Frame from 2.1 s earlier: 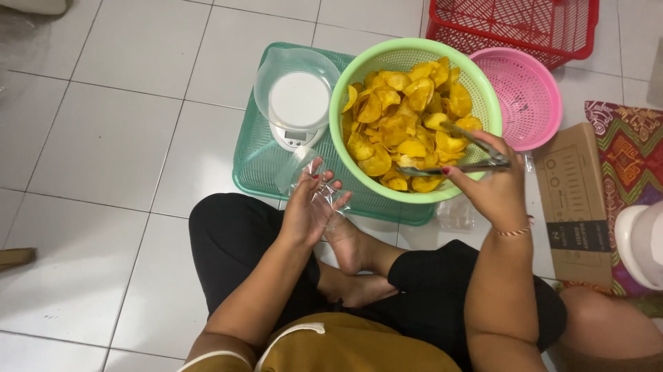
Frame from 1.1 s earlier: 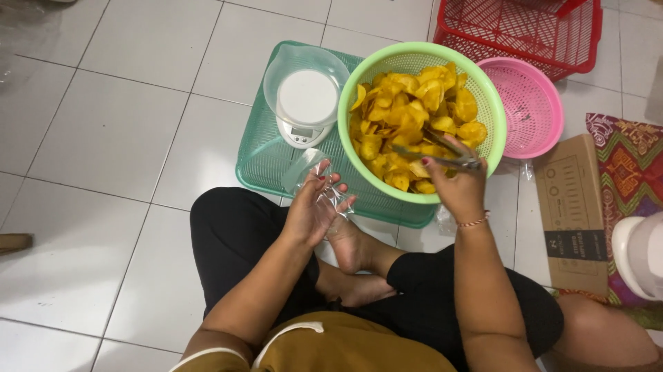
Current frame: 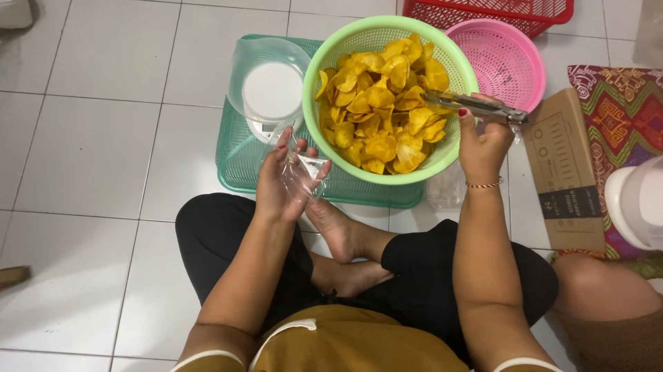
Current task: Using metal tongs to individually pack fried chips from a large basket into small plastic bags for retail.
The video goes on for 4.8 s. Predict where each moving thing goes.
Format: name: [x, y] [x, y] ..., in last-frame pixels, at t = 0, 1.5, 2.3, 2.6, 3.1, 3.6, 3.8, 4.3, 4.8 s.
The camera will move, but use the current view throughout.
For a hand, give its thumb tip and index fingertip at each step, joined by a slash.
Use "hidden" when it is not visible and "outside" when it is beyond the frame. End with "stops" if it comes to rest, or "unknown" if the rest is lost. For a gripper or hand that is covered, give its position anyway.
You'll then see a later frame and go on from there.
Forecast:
metal tongs: [477, 105] [500, 145] [440, 195] [408, 196] [472, 146] [434, 139] [454, 136] [542, 112] [541, 104]
small clear plastic bag: [297, 160] [310, 133] [326, 137] [327, 130] [307, 113] [253, 111] [235, 113] [230, 155] [272, 134]
yellow fried chip: hidden [417, 124] [345, 167] [340, 137] [293, 95] [266, 103] [247, 104] [225, 144] [278, 128]
left hand: [283, 149]/[289, 130] [295, 113]/[304, 107] [323, 117]/[349, 117] [335, 126]/[356, 118] [311, 120]/[323, 103] [297, 139]/[281, 94] [284, 140]/[261, 90] [249, 173]/[252, 131] [298, 155]/[300, 119]
right hand: [462, 107]/[472, 97] [490, 157]/[486, 132] [423, 210]/[417, 191] [393, 207]/[390, 187] [470, 169]/[468, 119] [431, 149]/[419, 131] [444, 148]/[443, 126] [641, 155]/[626, 148] [560, 118]/[541, 88]

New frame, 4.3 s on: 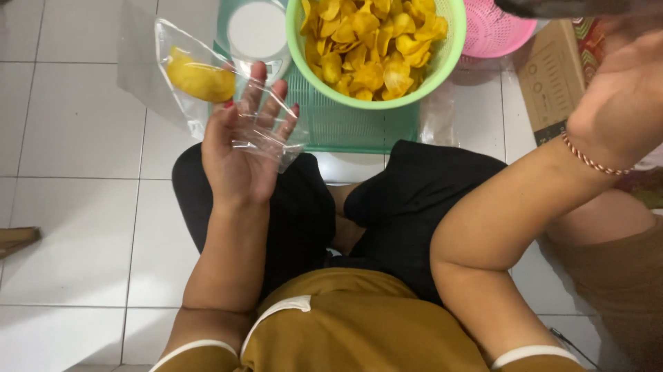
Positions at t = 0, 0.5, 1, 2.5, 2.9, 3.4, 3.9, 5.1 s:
metal tongs: [559, 7] outside [548, 39] outside [521, 83] [471, 149] outside [409, 40]
small clear plastic bag: [207, 91] [252, 66] [152, 36] [216, 24] [193, 67] [220, 65] outside [323, 25]
yellow fried chip: [200, 77] [259, 58] [155, 32] [217, 23] [203, 70] [223, 65] outside [325, 16]
left hand: [230, 109]/[230, 64] [283, 87]/[283, 48] [177, 53]/[177, 33] [217, 43]/[219, 39] [219, 82]/[210, 79] [234, 85]/[226, 79] [239, 10]/outside [312, 6]/outside
right hand: outside/[658, 38] outside [592, 15]/[558, 32] outside [521, 56]/[504, 83] [487, 114]/[480, 129] outside [393, 49]/[405, 30]

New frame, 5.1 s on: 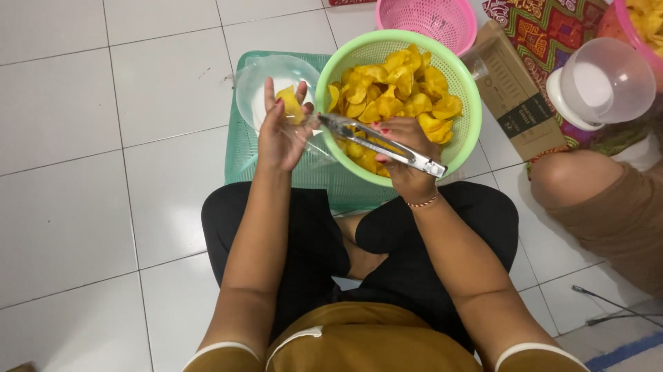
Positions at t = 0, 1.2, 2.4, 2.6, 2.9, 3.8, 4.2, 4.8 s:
metal tongs: [383, 146] [383, 180] [422, 149] [363, 171] [377, 171] [406, 125] [405, 125] [421, 119]
small clear plastic bag: [290, 112] [272, 116] [277, 118] [283, 120] [290, 124] [296, 124] [303, 124] [297, 121]
yellow fried chip: [290, 103] [265, 104] [273, 108] [278, 111] [287, 114] [290, 111] [297, 113] [291, 111]
left hand: [277, 101]/[270, 79] [245, 99]/[253, 90] [251, 111]/[255, 88] [257, 114]/[260, 90] [272, 115]/[271, 96] [250, 118]/[275, 95] [254, 120]/[281, 98] [263, 113]/[279, 98]
right hand: [372, 157]/[377, 136] [368, 195]/[373, 178] [411, 173]/[421, 139] [353, 185]/[359, 164] [368, 184]/[373, 160] [386, 137]/[415, 95] [382, 140]/[418, 93] [398, 122]/[410, 112]

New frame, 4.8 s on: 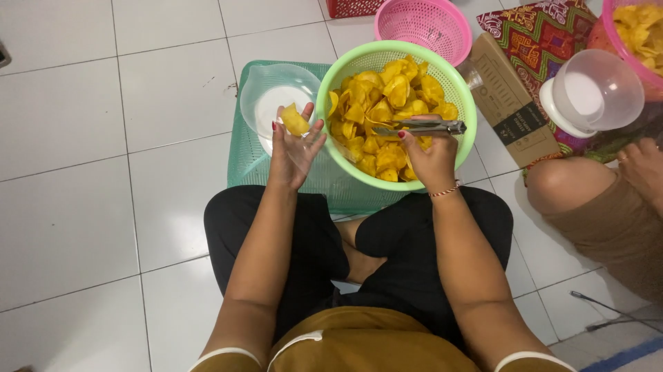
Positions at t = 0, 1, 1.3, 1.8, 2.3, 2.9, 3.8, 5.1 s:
metal tongs: [421, 127] [446, 121] [462, 118] [428, 123] [421, 123] [418, 125] [410, 126] [344, 184]
yellow fried chip: [294, 120] [291, 118] [290, 117] [290, 118] [289, 116] [284, 116] [280, 115] [288, 101]
yellow fried chip: hidden hidden hidden hidden hidden [353, 132] [346, 126] [303, 130]
left hand: [268, 121]/[283, 108] [271, 121]/[293, 104] [269, 120]/[292, 103] [268, 121]/[295, 103] [267, 120]/[295, 102] [264, 121]/[284, 102] [259, 122]/[278, 102] [295, 127]/[301, 107]
right hand: [398, 131]/[410, 120] [426, 121]/[438, 112] [441, 117]/[455, 108] [407, 130]/[415, 112] [398, 128]/[411, 110] [398, 131]/[406, 121] [395, 130]/[396, 122] [330, 187]/[332, 178]

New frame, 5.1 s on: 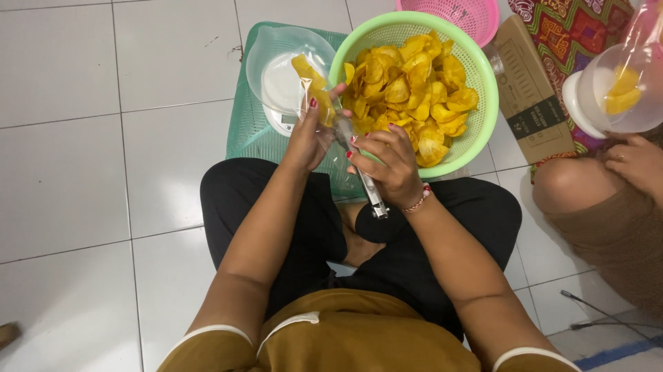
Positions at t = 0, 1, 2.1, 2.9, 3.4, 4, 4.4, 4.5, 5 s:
metal tongs: [360, 165] [390, 160] [393, 162] [436, 88] [457, 104] [466, 104] [471, 101] [486, 99] [444, 109]
small clear plastic bag: [319, 95] [305, 104] [302, 102] [311, 112] stops
yellow fried chip: [306, 70] [279, 73] [286, 75] stops
yellow fried chip: [323, 103] [303, 99] [302, 101] [309, 105] stops
left hand: [312, 99]/[318, 78] [291, 91]/[298, 74] [297, 97]/[281, 72] stops
right hand: [345, 167]/[349, 158] [366, 165]/[381, 144] [370, 162]/[386, 148] [410, 98]/[436, 66] [431, 108]/[456, 81] [441, 103]/[462, 87] [448, 95]/[464, 86] [460, 95]/[487, 81] [422, 113]/[435, 96]

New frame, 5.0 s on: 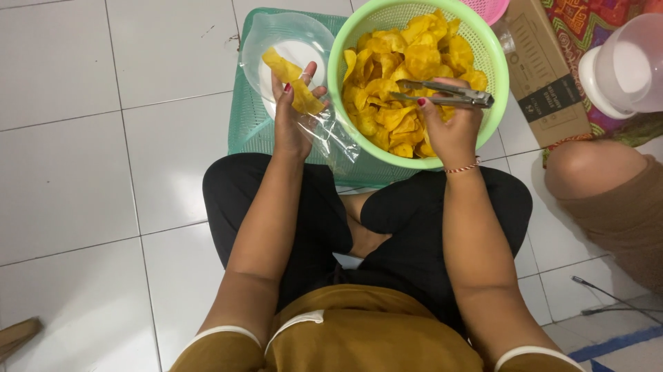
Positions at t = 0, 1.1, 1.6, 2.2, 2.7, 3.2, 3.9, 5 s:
metal tongs: [445, 95] [459, 90] [493, 88] [473, 94] [456, 101] [395, 118] [388, 136] [365, 148]
small clear plastic bag: [307, 102] [305, 103] [303, 102] [298, 99] [278, 91] [295, 97] [302, 96] [316, 82]
yellow fried chip: [280, 65] [279, 65] [277, 66] [270, 67] [247, 77] [270, 77] [272, 69] [301, 58]
yellow fried chip: [305, 98] [304, 98] [302, 97] [298, 96] [288, 94] [299, 94] [297, 91] [317, 86]
yellow fried chip: hidden hidden [401, 99] [395, 104] [365, 118] [318, 108] [312, 96] [328, 95]
left hand: [291, 88]/[274, 64] [289, 88]/[274, 63] [286, 88]/[271, 63] [283, 88]/[261, 66] [267, 89]/[239, 80] [307, 99]/[290, 71] [289, 91]/[281, 67] [312, 92]/[327, 71]
right hand: [422, 100]/[435, 82] [436, 93]/[446, 79] [470, 96]/[484, 74] [453, 103]/[460, 84] [439, 103]/[442, 94] [383, 120]/[386, 112] [360, 142]/[375, 117] [345, 151]/[354, 136]

